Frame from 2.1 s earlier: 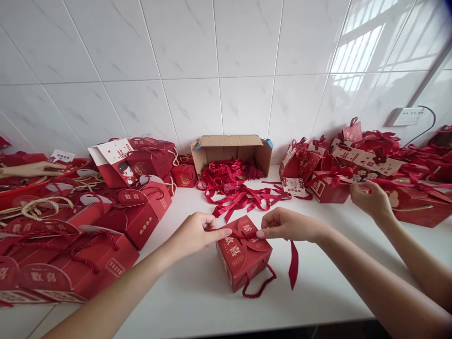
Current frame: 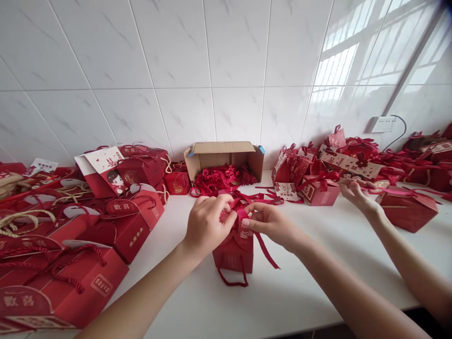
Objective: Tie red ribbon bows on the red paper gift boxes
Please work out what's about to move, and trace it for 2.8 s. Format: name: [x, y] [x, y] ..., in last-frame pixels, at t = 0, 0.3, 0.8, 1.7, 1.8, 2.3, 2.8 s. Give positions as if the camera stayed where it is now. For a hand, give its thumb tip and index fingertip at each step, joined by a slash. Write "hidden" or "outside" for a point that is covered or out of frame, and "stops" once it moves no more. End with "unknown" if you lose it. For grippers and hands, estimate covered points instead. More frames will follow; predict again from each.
red satin ribbon: [241, 215] [237, 214] [233, 224] [231, 228] [231, 229] [235, 211] [233, 211]
left hand: [230, 209]/[234, 204] [222, 210]/[228, 198] [223, 210]/[221, 198] [227, 228]/[222, 239] [228, 230]/[212, 246] [250, 191]/[247, 208] [232, 197]/[229, 212]
right hand: [241, 222]/[241, 217] [242, 216]/[236, 220] [231, 223]/[232, 231] [237, 219]/[240, 230] [236, 219]/[241, 229] [236, 224]/[244, 235] [238, 220]/[240, 235]

